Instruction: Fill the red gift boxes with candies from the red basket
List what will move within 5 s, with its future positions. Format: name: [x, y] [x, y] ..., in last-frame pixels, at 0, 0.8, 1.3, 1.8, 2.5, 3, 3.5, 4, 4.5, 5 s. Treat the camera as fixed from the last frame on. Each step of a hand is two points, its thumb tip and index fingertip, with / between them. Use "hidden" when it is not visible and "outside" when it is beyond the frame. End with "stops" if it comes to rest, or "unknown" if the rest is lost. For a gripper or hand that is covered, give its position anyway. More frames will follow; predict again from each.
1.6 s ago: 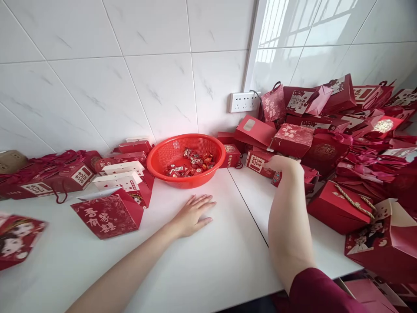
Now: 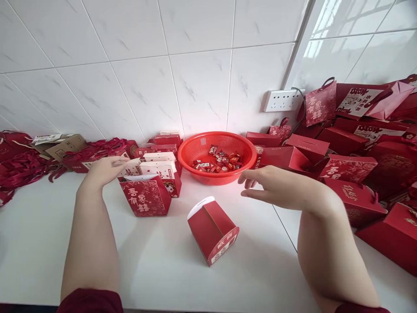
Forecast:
red cartoon couple box with cream flap: [127, 168] [126, 171] [102, 161] [134, 231] [140, 225] stops
left hand: [129, 163]/[129, 160] [128, 167]/[126, 168] [87, 150]/[83, 148] [119, 215]/[127, 213] [124, 193]/[151, 201] [126, 194]/[152, 202] [125, 195]/[151, 201] [122, 194]/[145, 199] [137, 140]/[139, 142] [169, 131]/[168, 132]
right hand: [245, 192]/[243, 189] [244, 191]/[242, 188] [244, 190]/[243, 186] [239, 191]/[238, 189] [240, 190]/[239, 189] [232, 184]/[231, 181] [229, 177]/[227, 179] [234, 176]/[229, 175] [244, 163]/[238, 159] [262, 151]/[258, 152]

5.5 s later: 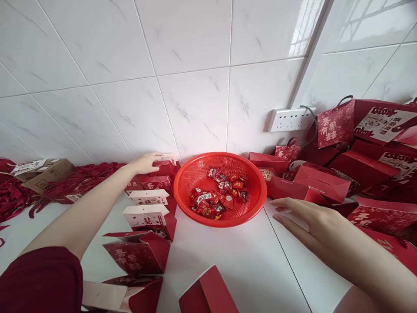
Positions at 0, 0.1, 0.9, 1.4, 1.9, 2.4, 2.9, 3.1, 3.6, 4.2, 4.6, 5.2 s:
left hand: [160, 169]/[165, 162] [161, 167]/[168, 160] [166, 161]/[169, 159] [169, 159]/[168, 156] [169, 163]/[167, 162] [170, 164]/[166, 164] [172, 161]/[172, 158] [170, 159]/[170, 155] [169, 158]/[171, 154] [171, 158]/[168, 157] [172, 157]/[171, 154] [170, 157]/[170, 152]
right hand: [277, 214]/[271, 209] [278, 214]/[272, 208] [272, 211]/[267, 208] [271, 207]/[265, 207] [270, 207]/[265, 208] [269, 209]/[263, 208] [266, 210]/[260, 208] [265, 211]/[259, 210] [265, 212]/[259, 211] [264, 213]/[259, 212] stops

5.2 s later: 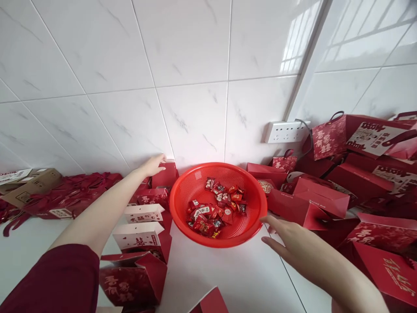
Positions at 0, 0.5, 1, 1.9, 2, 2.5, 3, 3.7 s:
plain red box with cream lid flap: [164, 175] [165, 173] [165, 175] [164, 176] [165, 177] [158, 181] stops
left hand: [168, 167]/[168, 162] [167, 165]/[167, 161] [167, 165]/[167, 162] [172, 161]/[171, 159] [170, 165]/[170, 162] [165, 183]/[164, 183] [165, 181]/[165, 182] [163, 177]/[163, 178]
right hand: [269, 235]/[262, 228] [268, 236]/[265, 236] [269, 239]/[263, 233] [227, 275]/[224, 277] [213, 263]/[213, 264] [165, 164]/[167, 160] [166, 172]/[167, 168] [167, 170]/[168, 167]

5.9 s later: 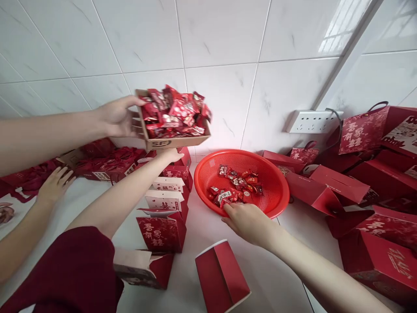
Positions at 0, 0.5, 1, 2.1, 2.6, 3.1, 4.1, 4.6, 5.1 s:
red gift box with printed cream flap: [169, 185] [169, 185] [169, 185] [169, 185] [169, 185] [169, 185] [166, 188] [177, 188] [174, 176]
red floral gift box: [175, 172] [175, 172] [175, 172] [175, 172] [175, 172] [175, 172] [165, 176] [160, 178] [159, 174]
plain red box with cream lid flap: [181, 157] [189, 167] [189, 167] [176, 153] stops
small red box with arched top and cream label: [151, 172] [151, 172] [151, 172] [146, 169] [146, 171] [145, 171] [141, 172] stops
right hand: [225, 218]/[230, 217] outside outside [180, 158]/[179, 145] [180, 164]/[182, 162] unknown

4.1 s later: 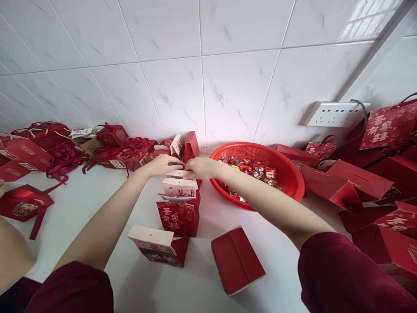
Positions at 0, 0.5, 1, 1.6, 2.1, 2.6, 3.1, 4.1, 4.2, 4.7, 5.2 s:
small red box with arched top and cream label: [237, 260] [237, 260] [237, 260] [237, 260] [237, 260] [237, 260] [237, 260] [237, 260] [237, 260] [237, 260] [251, 237]
red cartoon couple box with cream flap: [158, 246] [158, 246] [158, 246] [158, 246] [158, 246] [158, 246] [158, 246] [152, 220] [152, 217] [154, 213] [154, 213]
red floral box with gold characters: [178, 217] [178, 217] [178, 217] [178, 217] [185, 214] [181, 198] [181, 195] [183, 188] stops
red cartoon couple box with cream flap: [181, 190] [181, 190] [181, 190] [180, 188] [168, 193] [163, 183] [164, 181] [164, 177] stops
red gift box with printed cream flap: [181, 175] [191, 176] [188, 165] [191, 160] stops
left hand: [181, 167]/[185, 166] [172, 162]/[169, 168] [168, 162]/[167, 166] [173, 172]/[174, 176] [164, 194]/[152, 202] [161, 187]/[157, 192] [163, 185]/[159, 183] [144, 217]/[139, 212] [145, 214]/[138, 209] [214, 261]/[211, 217] [255, 271]/[259, 226]
right hand: [184, 177]/[190, 177] [196, 164]/[195, 168] [179, 166]/[182, 162] [173, 181]/[180, 182] [190, 195]/[188, 197] [181, 180]/[181, 183] [181, 178]/[177, 178] [233, 230]/[225, 228] [251, 235]/[237, 230] unknown

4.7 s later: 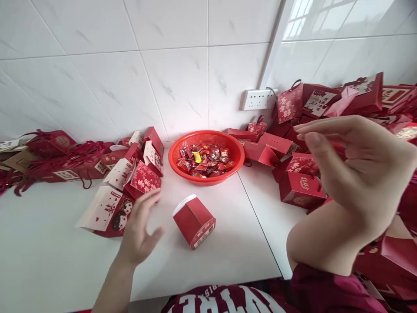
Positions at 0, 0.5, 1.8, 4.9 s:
small red box with arched top and cream label: [194, 222] [208, 207] [202, 205] [200, 206]
left hand: [164, 225]/[160, 195] [207, 228]/[208, 195] [196, 216]/[202, 208] [184, 226]/[192, 213]
right hand: [312, 136]/[301, 131] [219, 191]/[217, 195] [211, 199]/[214, 203] [222, 221]/[220, 225]

